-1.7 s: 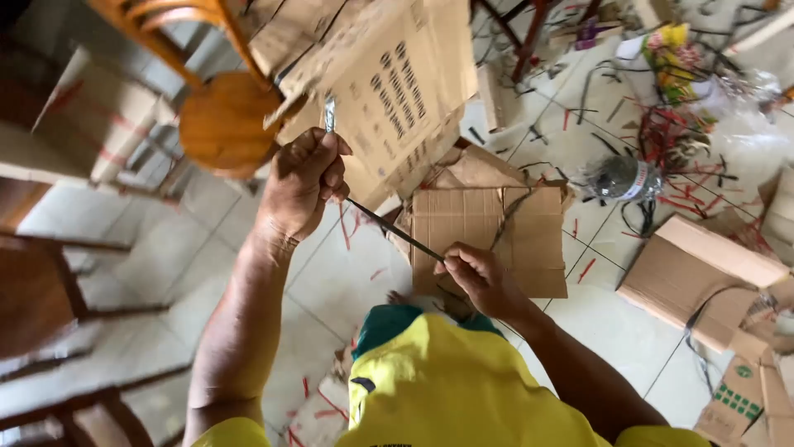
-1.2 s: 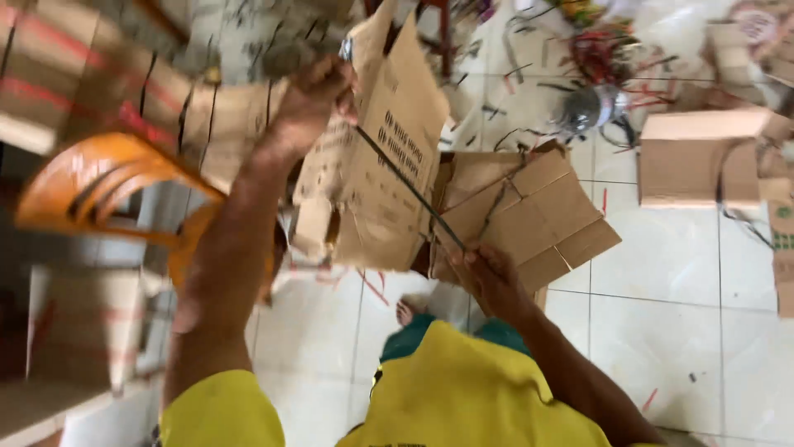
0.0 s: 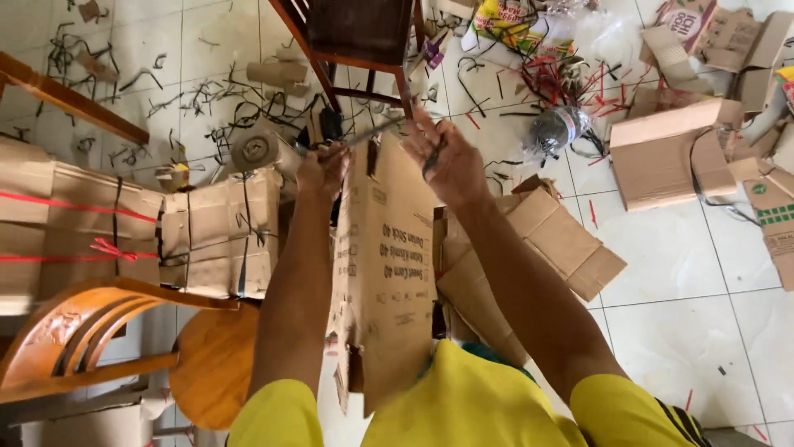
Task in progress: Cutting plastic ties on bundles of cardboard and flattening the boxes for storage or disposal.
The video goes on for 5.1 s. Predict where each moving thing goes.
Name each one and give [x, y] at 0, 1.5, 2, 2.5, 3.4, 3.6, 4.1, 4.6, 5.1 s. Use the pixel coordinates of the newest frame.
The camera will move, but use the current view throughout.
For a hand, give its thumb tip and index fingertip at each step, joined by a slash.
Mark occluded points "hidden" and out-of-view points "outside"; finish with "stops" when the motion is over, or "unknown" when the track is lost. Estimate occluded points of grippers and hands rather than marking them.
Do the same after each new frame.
flattened printed cardboard box bundle: [387, 267] [392, 256] [393, 250] [389, 245] [384, 251] stops
long black plastic tie: [375, 130] [407, 237] [410, 236] [403, 239] [398, 248] [399, 249] [401, 249] [399, 241] [397, 248]
left hand: [308, 150]/[318, 152] [330, 257]/[337, 252] [360, 257]/[368, 263] [349, 268]/[359, 271] [346, 288]/[355, 288] [346, 296]/[359, 301] stops
right hand: [451, 125]/[444, 132] [387, 403]/[399, 347] [402, 377]/[410, 318] [392, 380]/[400, 323] [389, 377]/[404, 313] [391, 375]/[406, 310] [387, 378]/[406, 308] [378, 366]/[404, 290] [379, 355]/[399, 306]

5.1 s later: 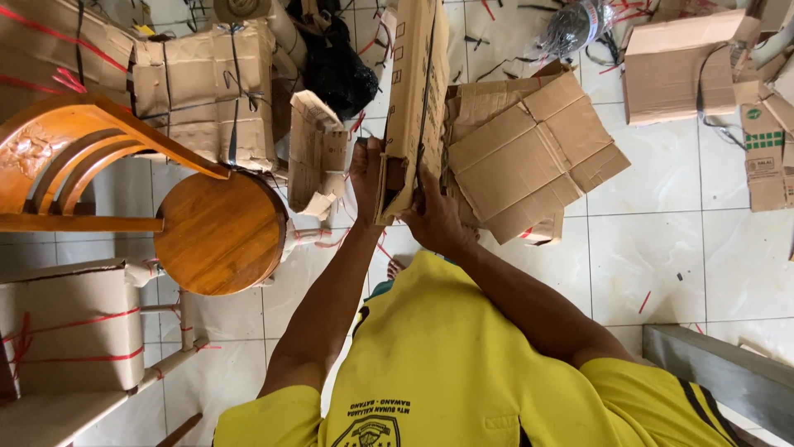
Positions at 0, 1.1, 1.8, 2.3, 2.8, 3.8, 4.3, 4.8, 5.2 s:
flattened printed cardboard box bundle: [416, 99] [424, 88] [441, 82] [444, 82] [439, 81] [416, 114] [416, 113] [419, 92] [428, 74]
long black plastic tie: [428, 93] [435, 79] [452, 4] outside outside outside [438, 3] [439, 43] [480, 62]
left hand: [371, 140]/[381, 152] [400, 96]/[389, 75] outside outside outside outside outside [375, 26]/[388, 37] [391, 23]/[399, 31]
right hand: [397, 213]/[422, 163] [418, 179]/[421, 142] [451, 54]/[445, 21] outside outside outside [446, 44]/[447, 51] [456, 156]/[455, 153] [528, 201]/[516, 193]

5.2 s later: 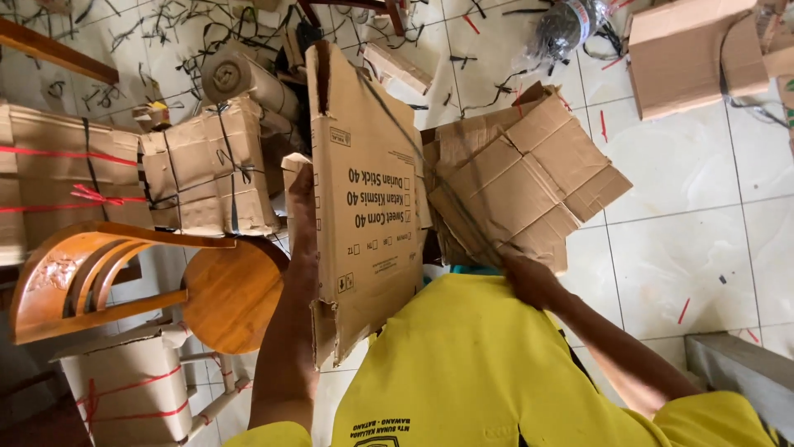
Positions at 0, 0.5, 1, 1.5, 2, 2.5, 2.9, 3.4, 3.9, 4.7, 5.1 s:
flattened printed cardboard box bundle: [370, 205] [377, 204] [374, 207] [360, 201] [352, 234] [352, 236] [346, 233] [348, 227] [338, 244] [350, 234] [355, 230]
long black plastic tie: [428, 168] [417, 132] [387, 94] [371, 146] [377, 185] [362, 208] [356, 210] [360, 209] [350, 226] [355, 217] [363, 213]
left hand: [323, 169]/[334, 172] [340, 165]/[349, 168] [327, 182]/[333, 186] [336, 221]/[340, 219] [319, 244]/[332, 247] [328, 243]/[342, 243] [328, 249]/[342, 248] [311, 265]/[331, 258] [275, 341]/[329, 297] [334, 325]/[351, 292] [320, 314]/[346, 294]
right hand: [508, 283]/[496, 273] [465, 176]/[468, 143] [401, 106]/[399, 99] [384, 237]/[386, 230] [387, 286]/[385, 248] [346, 355]/[356, 270] [340, 329]/[357, 279] [346, 325]/[365, 268] [339, 328]/[359, 268] [337, 325]/[358, 263] [350, 314]/[363, 250]

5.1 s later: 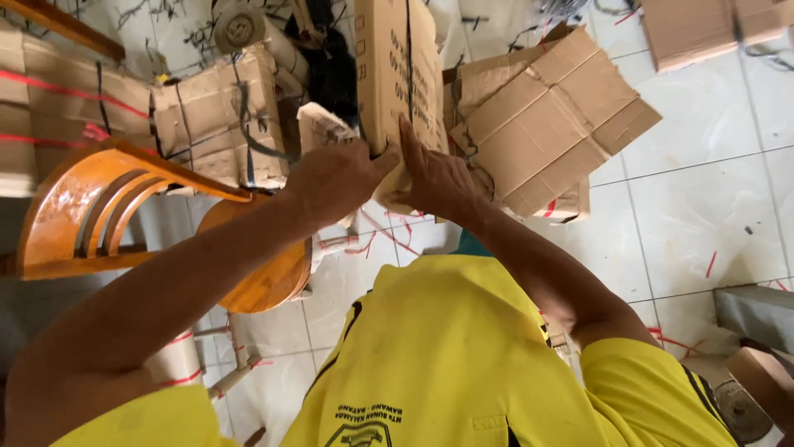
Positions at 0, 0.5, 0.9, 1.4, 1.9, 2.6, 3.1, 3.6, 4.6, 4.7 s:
flattened printed cardboard box bundle: [399, 87] [401, 75] [404, 74] [403, 69] [408, 68] [398, 72] [402, 70] [401, 67] [396, 78] [396, 77]
long black plastic tie: [409, 65] [410, 56] [411, 60] [412, 57] [416, 56] [405, 52] [409, 49] [414, 47] [404, 59] [404, 59]
left hand: [364, 176]/[393, 151] [367, 167]/[390, 141] [366, 163]/[392, 135] [361, 173]/[352, 130] [353, 170]/[344, 174] [354, 183]/[356, 184] [357, 175]/[360, 166] [359, 196]/[340, 159] [347, 196]/[339, 219] [349, 200]/[342, 217]
right hand: [387, 201]/[405, 120] [383, 193]/[412, 124] [380, 184]/[407, 133] [385, 172]/[408, 127] [387, 170]/[408, 123] [359, 173]/[398, 109] [364, 171]/[398, 106] [380, 187]/[402, 120] [368, 175]/[400, 123] [366, 179]/[398, 121]

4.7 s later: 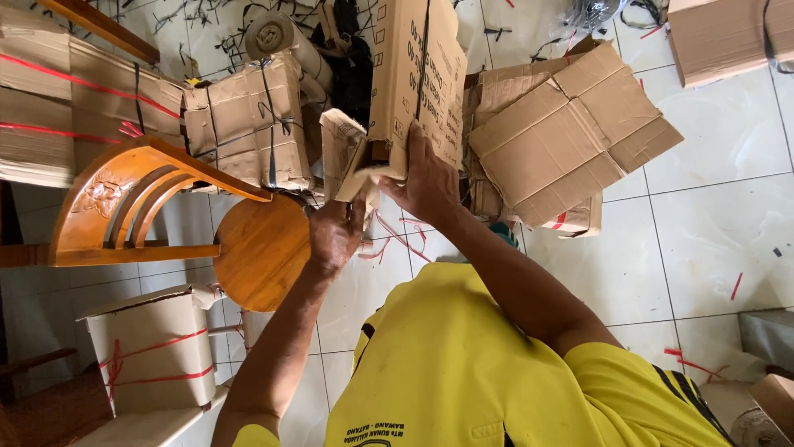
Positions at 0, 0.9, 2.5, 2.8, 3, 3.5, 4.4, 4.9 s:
flattened printed cardboard box bundle: [414, 82] [416, 93] [431, 62] [443, 62] [443, 65] [442, 79] [425, 49] [427, 49]
long black plastic tie: [423, 65] [427, 84] [496, 45] [520, 14] [546, 46] [572, 1] outside outside
left hand: [365, 198]/[356, 215] [395, 219]/[400, 219] [404, 180]/[385, 208] [375, 200]/[341, 193] [331, 179]/[341, 180] [427, 16]/outside outside outside
right hand: [382, 178]/[415, 124] [393, 225]/[410, 151] [470, 146]/[467, 112] [499, 105]/[500, 78] [518, 79]/[502, 76] [570, 45]/[559, 44] outside [515, 7]/[505, 7]

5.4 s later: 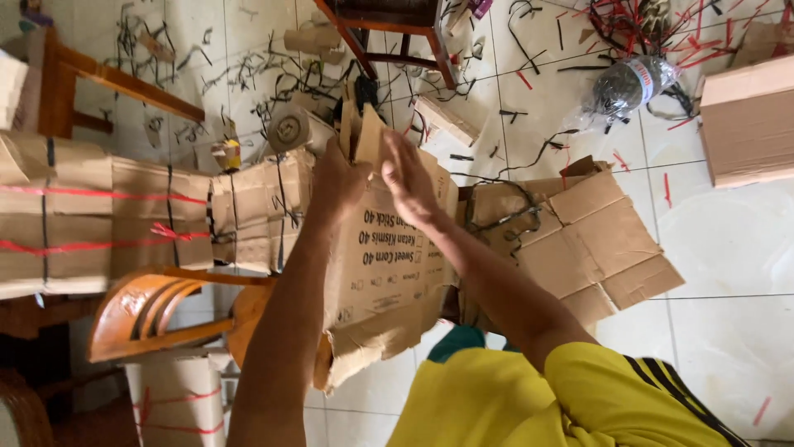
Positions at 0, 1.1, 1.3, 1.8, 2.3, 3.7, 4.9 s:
flattened printed cardboard box bundle: [388, 242] [385, 252] [385, 251] [387, 256] [386, 263] [389, 270] [395, 265]
left hand: [375, 172]/[352, 143] [379, 173]/[360, 147] [383, 167]/[361, 146] [377, 172]/[361, 149] [376, 153]/[362, 155] [371, 174]/[368, 159] [369, 175]/[381, 145]
right hand: [388, 164]/[384, 127] [377, 143]/[359, 141] [373, 139]/[362, 163] [369, 142]/[353, 138] [376, 143]/[363, 147] [374, 152]/[376, 145] [362, 196]/[368, 158]

